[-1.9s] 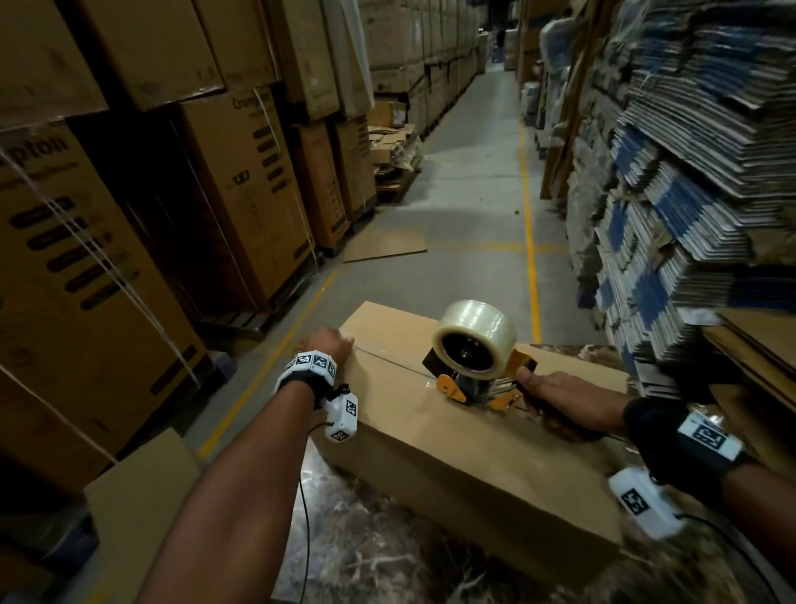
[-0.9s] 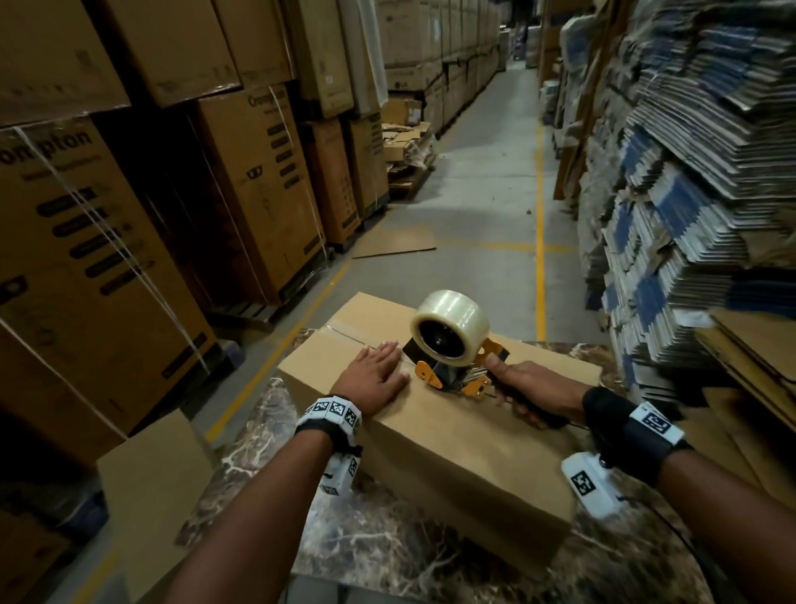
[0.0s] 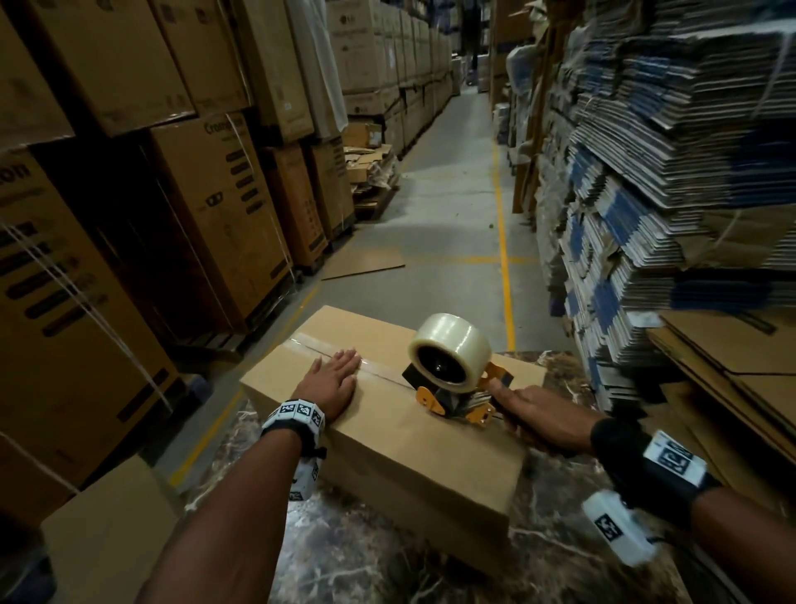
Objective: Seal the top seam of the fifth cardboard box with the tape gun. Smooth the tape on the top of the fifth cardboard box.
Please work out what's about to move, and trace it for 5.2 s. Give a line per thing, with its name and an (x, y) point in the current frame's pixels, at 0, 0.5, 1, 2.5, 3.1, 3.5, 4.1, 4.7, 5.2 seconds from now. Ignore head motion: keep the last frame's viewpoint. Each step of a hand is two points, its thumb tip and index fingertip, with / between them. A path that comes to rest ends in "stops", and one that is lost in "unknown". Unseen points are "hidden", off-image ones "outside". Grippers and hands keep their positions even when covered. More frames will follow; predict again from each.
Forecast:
brown cardboard box: (396, 423) (396, 429) (389, 408) (388, 399) (376, 387) (386, 383) (383, 374) (383, 357) (382, 355)
orange and black tape gun: (458, 377) (476, 385) (456, 366) (525, 382) (478, 376) (538, 406) (508, 411) (525, 403) (559, 428)
left hand: (351, 374)/(358, 352) (411, 400)/(406, 372) (392, 379)/(395, 356) (495, 443)/(459, 372) (445, 433)/(435, 369) (449, 431)/(433, 367) (441, 419)/(430, 360) (431, 396)/(418, 343) (433, 396)/(420, 343)
right hand: (495, 380)/(513, 427) (510, 388)/(533, 435) (486, 368)/(502, 416) (566, 385)/(570, 435) (514, 382)/(525, 430) (584, 416)/(585, 469) (537, 417)/(527, 469) (541, 408)/(523, 447) (565, 437)/(536, 450)

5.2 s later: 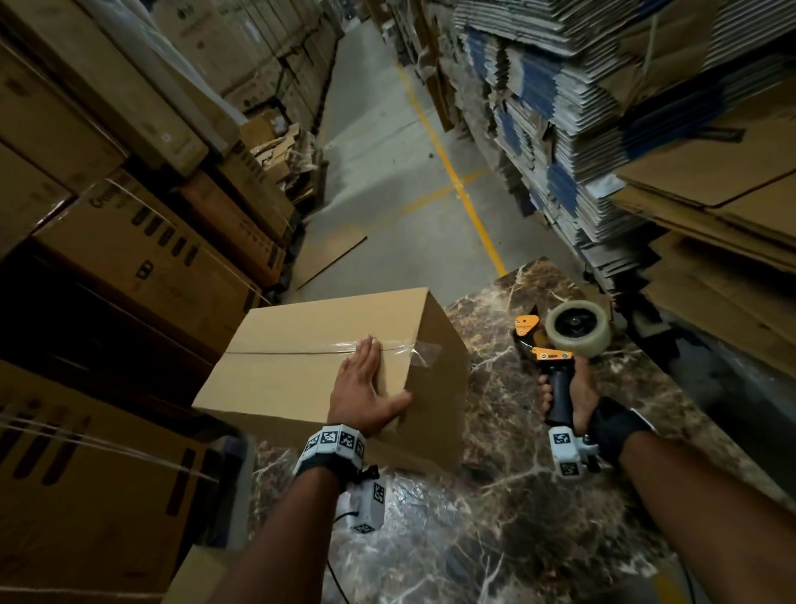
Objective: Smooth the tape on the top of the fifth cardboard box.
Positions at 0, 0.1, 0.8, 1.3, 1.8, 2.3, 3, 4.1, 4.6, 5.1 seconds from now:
brown cardboard box: (338, 374) (338, 374) (339, 407) (324, 445) (325, 441) (328, 442) (333, 435) (340, 426) (333, 426) (314, 445)
left hand: (407, 392)/(376, 337) (408, 393)/(376, 337) (382, 472)/(364, 389) (355, 526)/(340, 459) (336, 532)/(315, 481) (289, 521)/(313, 479) (353, 498)/(323, 487) (357, 500)/(321, 477) (303, 514)/(279, 470) (314, 521)/(295, 474)
right hand: (570, 354)/(545, 382) (571, 355)/(544, 385) (433, 341)/(433, 336) (384, 426)/(390, 422) (373, 451)/(384, 452) (362, 490)/(388, 445) (396, 495)/(385, 439) (406, 494)/(384, 449) (348, 547)/(331, 486) (389, 456)/(356, 428)

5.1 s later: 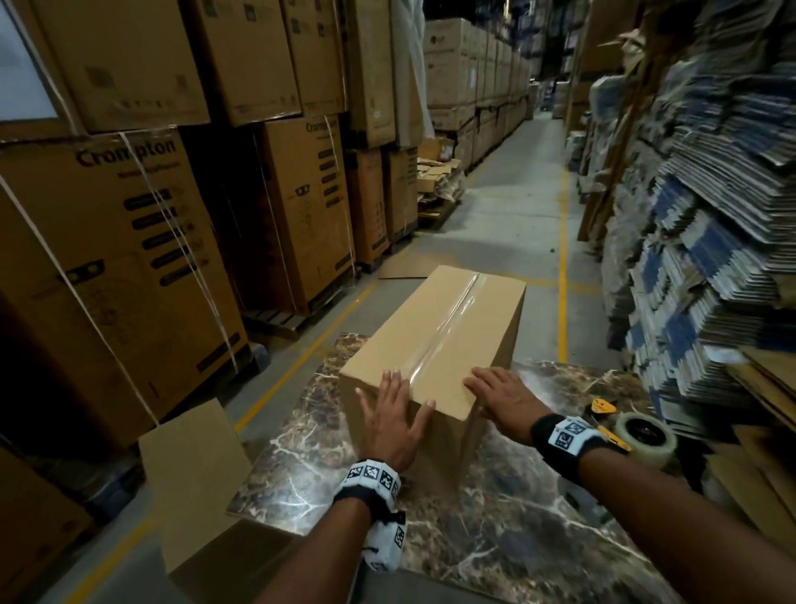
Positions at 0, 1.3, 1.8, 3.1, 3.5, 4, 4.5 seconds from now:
brown cardboard box: (438, 364) (421, 378) (424, 375) (422, 377) (416, 380) (417, 380) (409, 379)
left hand: (431, 401)/(409, 374) (326, 379)/(313, 359) (325, 378)/(312, 361) (344, 366)/(317, 354) (331, 359)/(300, 349) (385, 365)/(372, 348) (391, 367)/(373, 348)
right hand: (477, 408)/(464, 376) (368, 373)/(372, 347) (352, 366)/(354, 350) (422, 352)/(426, 337) (418, 357)/(424, 338) (419, 356)/(420, 341) (497, 337)/(502, 323)

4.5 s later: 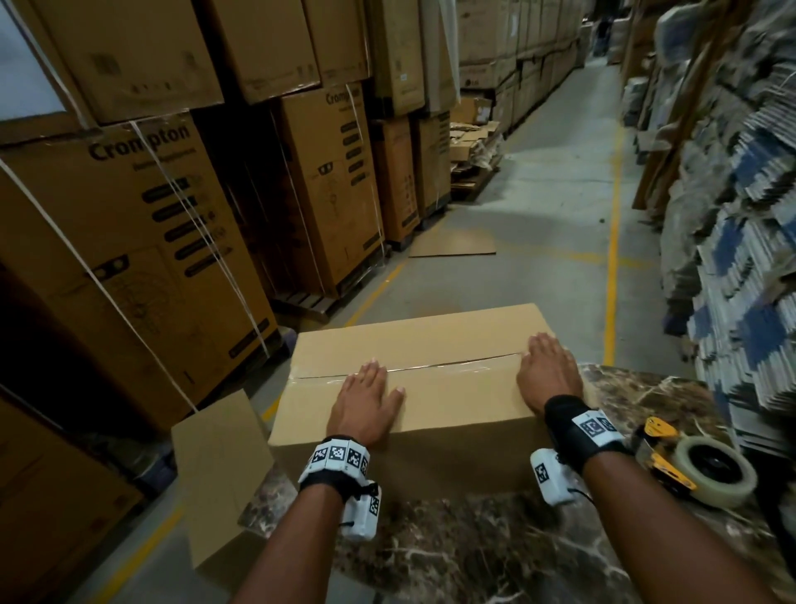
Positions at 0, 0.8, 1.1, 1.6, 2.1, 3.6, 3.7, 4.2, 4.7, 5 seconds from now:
brown cardboard box: (423, 399) (422, 392) (401, 396) (390, 398) (398, 396) (393, 380) (394, 380) (394, 382) (396, 384) (405, 387)
left hand: (401, 386)/(383, 361) (391, 400)/(391, 368) (406, 423)/(399, 382) (468, 472)/(435, 405) (412, 481)/(403, 409) (397, 432)/(362, 420) (399, 434)/(361, 415) (393, 444)/(364, 422) (394, 441)/(363, 415) (392, 447)/(364, 401)
right hand: (527, 351)/(535, 332) (528, 407)/(550, 418) (490, 438)/(499, 443) (523, 385)/(531, 406) (493, 385)/(502, 383) (419, 457)/(446, 409) (421, 462)/(448, 410) (420, 428)/(446, 414) (421, 450)/(446, 416) (422, 427)/(446, 428)

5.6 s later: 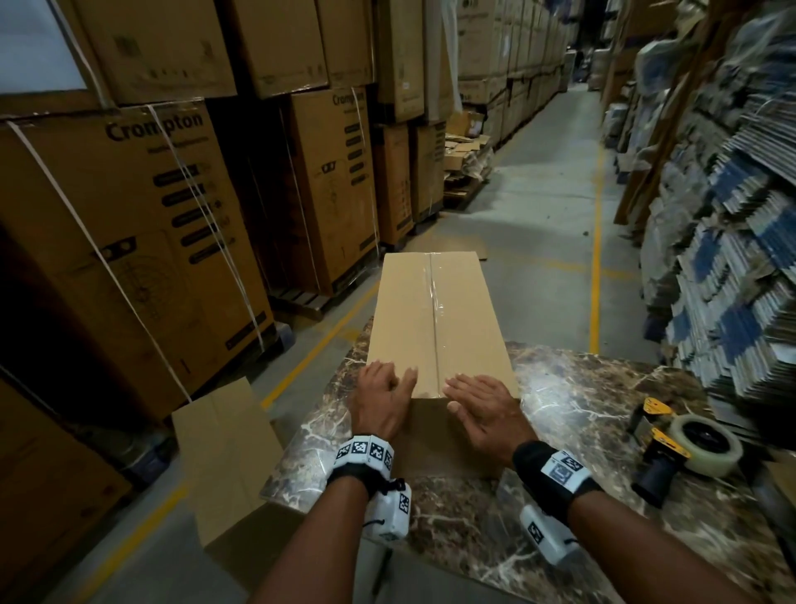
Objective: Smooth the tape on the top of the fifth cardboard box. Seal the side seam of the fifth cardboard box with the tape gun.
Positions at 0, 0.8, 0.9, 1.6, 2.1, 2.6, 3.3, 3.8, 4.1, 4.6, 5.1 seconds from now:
brown cardboard box: (438, 359) (436, 358) (436, 358) (448, 357) (454, 351) (474, 351) (468, 351) (459, 358) stops
orange and black tape gun: (680, 446) (680, 446) (680, 446) (691, 439) (677, 444) (712, 441) (582, 323) (533, 332) (534, 326) (510, 310) (478, 315)
left hand: (412, 369)/(399, 390) (412, 412)/(392, 367) (413, 407)/(393, 365) (518, 369)/(486, 368) (513, 385)/(488, 346) (519, 403)/(499, 355) (498, 354)/(503, 365) (471, 303)/(480, 326) (468, 328)/(470, 326) (440, 309)/(445, 322) (407, 330)/(410, 321)
right hand: (452, 403)/(443, 389) (452, 416)/(461, 385) (454, 416)/(462, 383) (661, 426)/(655, 442) (670, 434)/(636, 442) (723, 435)/(692, 446) (614, 340)/(586, 377) (555, 347)/(513, 380) (548, 344)/(508, 372) (529, 331)/(492, 368) (502, 328)/(478, 369)

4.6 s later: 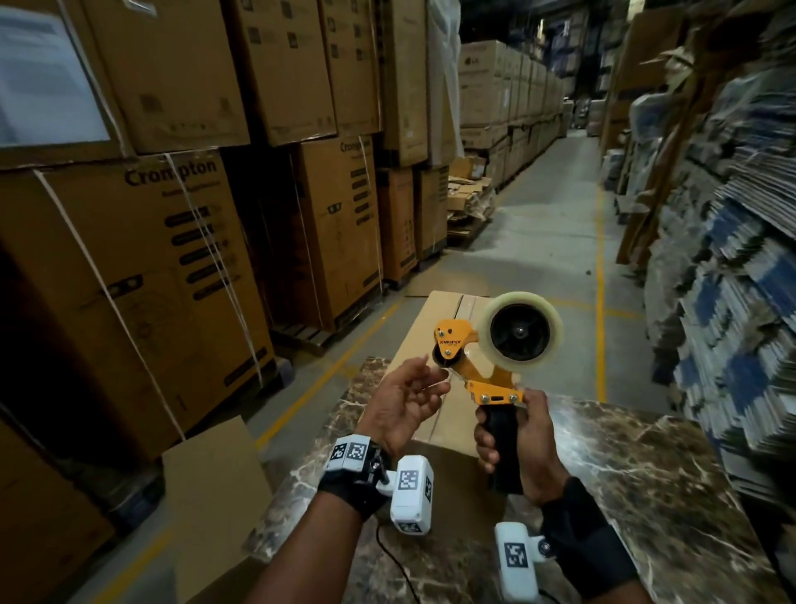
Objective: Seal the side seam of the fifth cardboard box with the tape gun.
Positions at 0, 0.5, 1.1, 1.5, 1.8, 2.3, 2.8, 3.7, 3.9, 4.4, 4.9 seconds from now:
brown cardboard box: (454, 399) (454, 399) (454, 399) (454, 399) (454, 399) (454, 399) (445, 417) (455, 404) (458, 401) (462, 408) (477, 408)
orange and black tape gun: (500, 361) (461, 365) (437, 394) (425, 403) (417, 408) (418, 409) (414, 413) (524, 435) (529, 436) (577, 457) (637, 482)
left hand: (427, 359)/(433, 373) (396, 379)/(399, 369) (353, 397)/(353, 383) (353, 407)/(355, 392) (354, 409)/(356, 396) (359, 414)/(359, 412) (365, 411)/(363, 439) (373, 411)/(369, 422) (413, 419)/(398, 438) (434, 437)/(387, 421) (465, 442)/(404, 457)
right hand: (517, 385)/(480, 423) (490, 380)/(467, 422) (474, 401)/(482, 435) (466, 405)/(479, 448) (461, 410)/(474, 449) (463, 412)/(476, 448) (457, 411)/(470, 453) (564, 438)/(578, 479) (564, 436)/(577, 479) (608, 459)/(623, 503) (650, 482)/(656, 541)

